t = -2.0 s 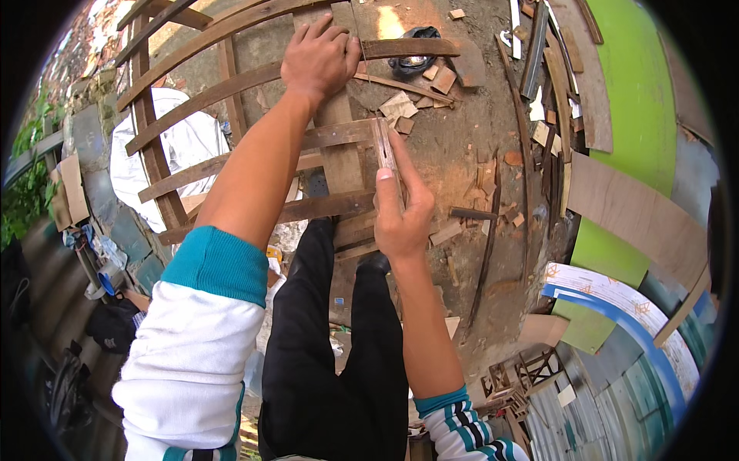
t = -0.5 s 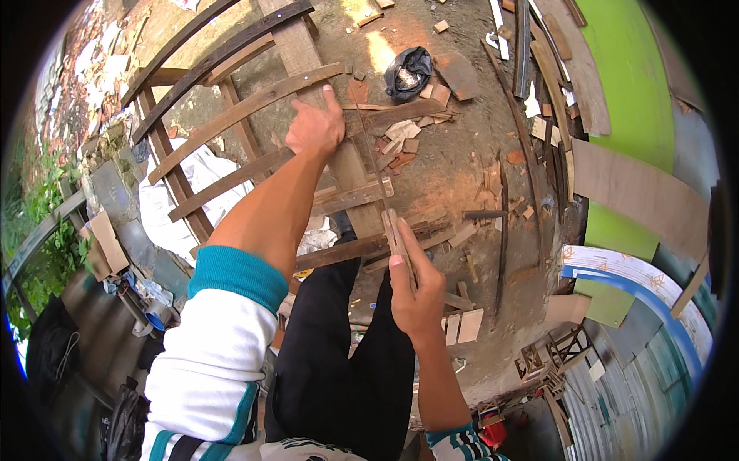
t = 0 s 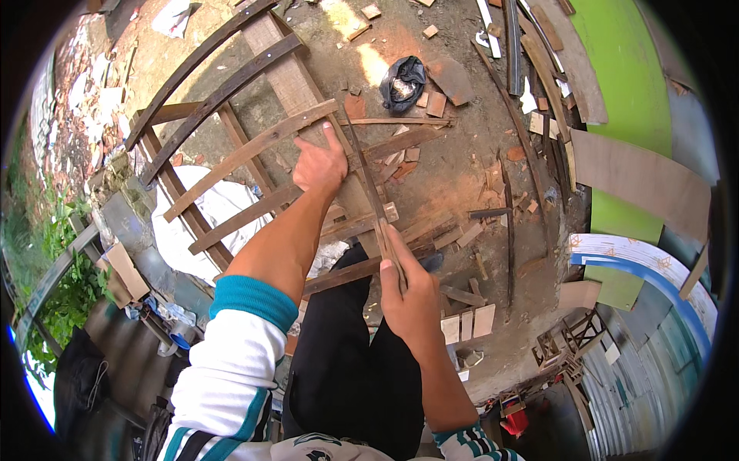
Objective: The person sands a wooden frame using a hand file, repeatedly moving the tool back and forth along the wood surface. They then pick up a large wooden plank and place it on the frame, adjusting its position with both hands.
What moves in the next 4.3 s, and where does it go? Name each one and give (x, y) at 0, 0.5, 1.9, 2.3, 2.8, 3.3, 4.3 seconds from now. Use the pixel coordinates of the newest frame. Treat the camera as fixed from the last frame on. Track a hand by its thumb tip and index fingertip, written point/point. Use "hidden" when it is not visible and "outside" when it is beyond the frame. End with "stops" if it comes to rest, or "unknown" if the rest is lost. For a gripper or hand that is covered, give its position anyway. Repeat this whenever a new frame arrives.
hand saw with wooden handle: (382, 225) (379, 212) (378, 183) (381, 168) (384, 180) (379, 181) (374, 168)
slatted wooden frame: (248, 156) (246, 156) (244, 172) (248, 163) (245, 170) stops
left hand: (329, 123)/(295, 142) (329, 124)/(294, 144) (339, 135)/(309, 152) (337, 121)/(309, 140) (337, 123)/(308, 142) (334, 116)/(301, 135) (337, 117)/(306, 136)
right hand: (388, 257)/(393, 221) (387, 245)/(392, 213) (395, 230)/(399, 209) (400, 205)/(401, 188) (402, 216)/(404, 193) (375, 221)/(389, 218) (389, 190)/(388, 217)

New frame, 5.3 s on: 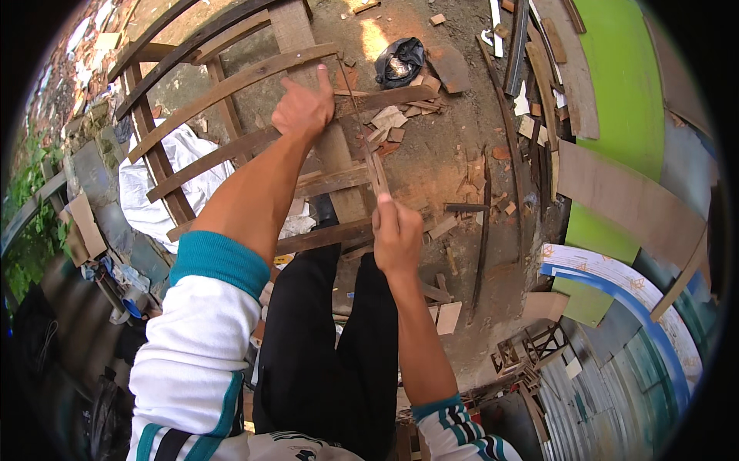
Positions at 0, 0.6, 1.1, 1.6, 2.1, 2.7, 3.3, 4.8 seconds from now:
hand saw with wooden handle: (373, 159) (356, 126) (380, 164) (358, 126) (353, 122) (360, 151) (372, 242) (390, 256)
slatted wooden frame: (231, 109) (237, 101) (242, 99) (243, 99) (245, 94) (238, 95) (226, 99) (221, 117)
right hand: (382, 205)/(375, 238) (363, 161)/(361, 190) (388, 195)/(385, 220) (368, 157)/(362, 184) (359, 153)/(355, 180) (362, 191)/(360, 218) (376, 276)/(372, 296) (396, 285)/(394, 315)

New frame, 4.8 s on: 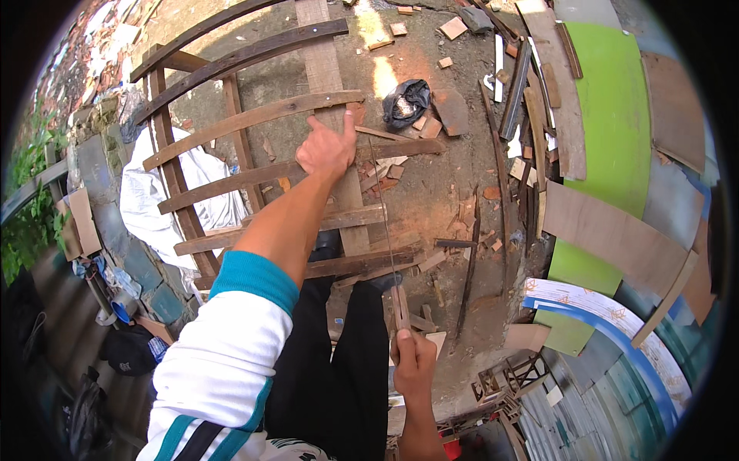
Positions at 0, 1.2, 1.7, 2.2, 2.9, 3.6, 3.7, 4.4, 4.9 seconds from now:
hand saw with wooden handle: (397, 290) (386, 170) (385, 156) (379, 160) (399, 272) (381, 166) (380, 176) (409, 240) (422, 287)
slatted wooden frame: (245, 141) (238, 147) (240, 142) (238, 142) (241, 144) (255, 133) (251, 134) (267, 123) (268, 140)
left hand: (350, 116)/(309, 127) (357, 114)/(320, 125) (359, 115)/(319, 126) (355, 115)/(317, 127) (352, 117)/(312, 128) (354, 114)/(308, 121) (352, 120)/(304, 126) (352, 112)/(303, 119) (355, 129)/(326, 110)
right hand: (402, 315)/(396, 341) (387, 208)/(395, 167) (390, 199)/(395, 157) (386, 207)/(393, 164) (397, 317)/(409, 265) (380, 217)/(395, 172) (376, 226)/(393, 181) (397, 284)/(419, 248) (408, 320)/(425, 299)

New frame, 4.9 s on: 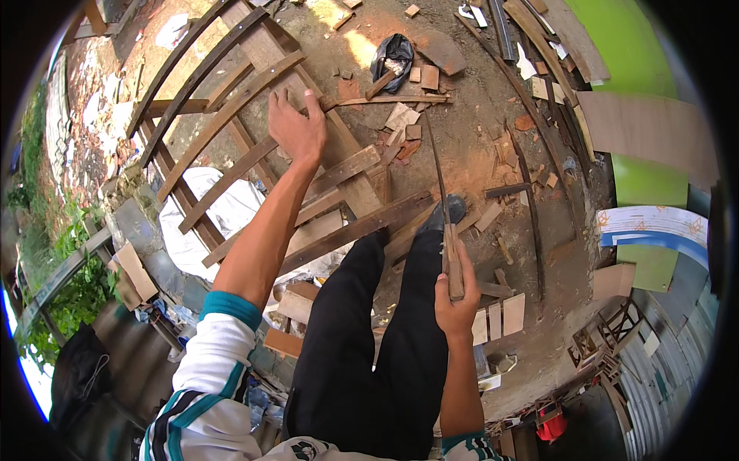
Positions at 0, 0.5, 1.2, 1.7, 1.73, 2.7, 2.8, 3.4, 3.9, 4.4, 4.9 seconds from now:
hand saw with wooden handle: (450, 228) (457, 243) (442, 248) (404, 221) (405, 221) (411, 223) (412, 224) (414, 225) (405, 219) (394, 215) (420, 246)
slatted wooden frame: (240, 133) (250, 135) (250, 152) (253, 179) (254, 181) (258, 179) (257, 179) (257, 178) (257, 181) (253, 178) (262, 178)
left hand: (314, 90)/(285, 88) (338, 103)/(334, 103) (327, 102)/(316, 98) (335, 123)/(315, 113) (334, 122)/(315, 112) (340, 123)/(329, 121) (341, 123)/(331, 124) (347, 124)/(338, 131) (346, 124)/(337, 132) (344, 126)/(337, 131) (356, 134)/(346, 131)
right hand: (445, 275)/(459, 242) (446, 288)/(465, 259) (433, 294)/(453, 263) (412, 262)/(421, 228) (413, 261)/(421, 228) (422, 265)/(427, 229) (423, 266)/(428, 230) (425, 267)/(430, 231) (420, 262)/(425, 222) (413, 260)/(417, 219) (432, 293)/(438, 253)

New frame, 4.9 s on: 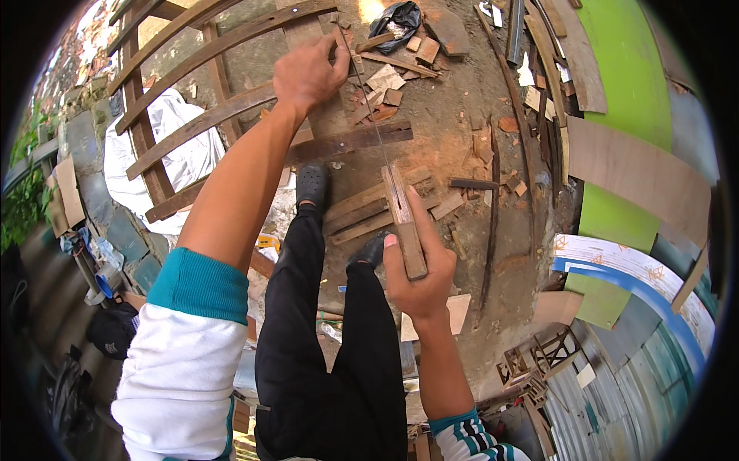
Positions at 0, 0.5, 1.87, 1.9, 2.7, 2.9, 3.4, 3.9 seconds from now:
hand saw with wooden handle: (390, 173) (371, 139) (350, 68) (351, 70) (371, 134) (348, 70) (357, 77) (352, 67)
slatted wooden frame: (219, 71) (220, 66) (223, 37) (221, 37) (224, 28) (218, 30) stops
left hand: (342, 49)/(331, 47) (338, 51)/(329, 52) (327, 57)/(283, 49) (326, 57)/(282, 49) (324, 59)/(283, 51) (326, 52)/(287, 43) stops
right hand: (393, 240)/(412, 187) (375, 207)/(393, 149) (344, 130)/(364, 82) (347, 137)/(368, 86) (353, 208)/(390, 132) (335, 128)/(365, 85) (343, 145)/(371, 92) (347, 133)/(373, 88)

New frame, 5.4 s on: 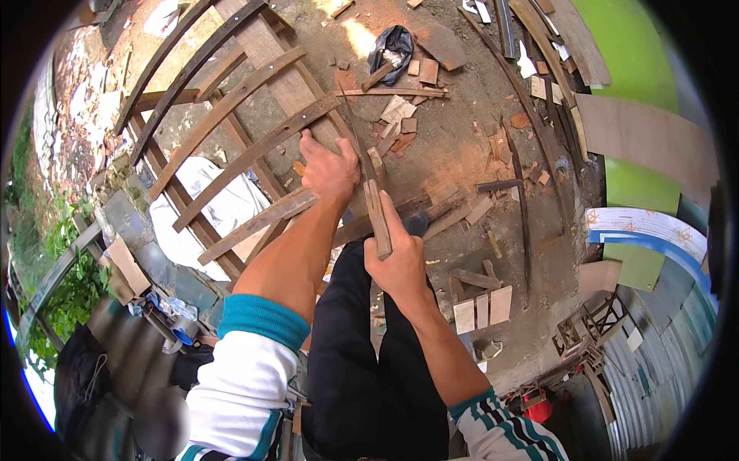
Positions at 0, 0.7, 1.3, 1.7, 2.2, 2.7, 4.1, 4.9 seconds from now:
hand saw with wooden handle: (371, 187) (382, 206) (408, 259) (390, 200) (385, 191) (382, 196) (371, 179) (410, 261)
slatted wooden frame: (240, 136) (235, 140) (228, 154) (226, 156) (224, 159) (233, 155) (225, 160) (222, 165)
left hand: (341, 140)/(304, 135) (337, 146)/(300, 139) (341, 140)/(303, 132) (342, 137)/(306, 131) (344, 138)/(309, 132) (348, 139)/(311, 132) (349, 133)/(316, 147) (347, 134)/(316, 149)
right hand: (383, 245)/(393, 199) (389, 262)/(397, 214) (416, 306)/(422, 259) (405, 253)/(409, 208) (401, 244)/(404, 197) (398, 254)/(406, 208) (389, 228)/(383, 177) (424, 317)/(419, 264)

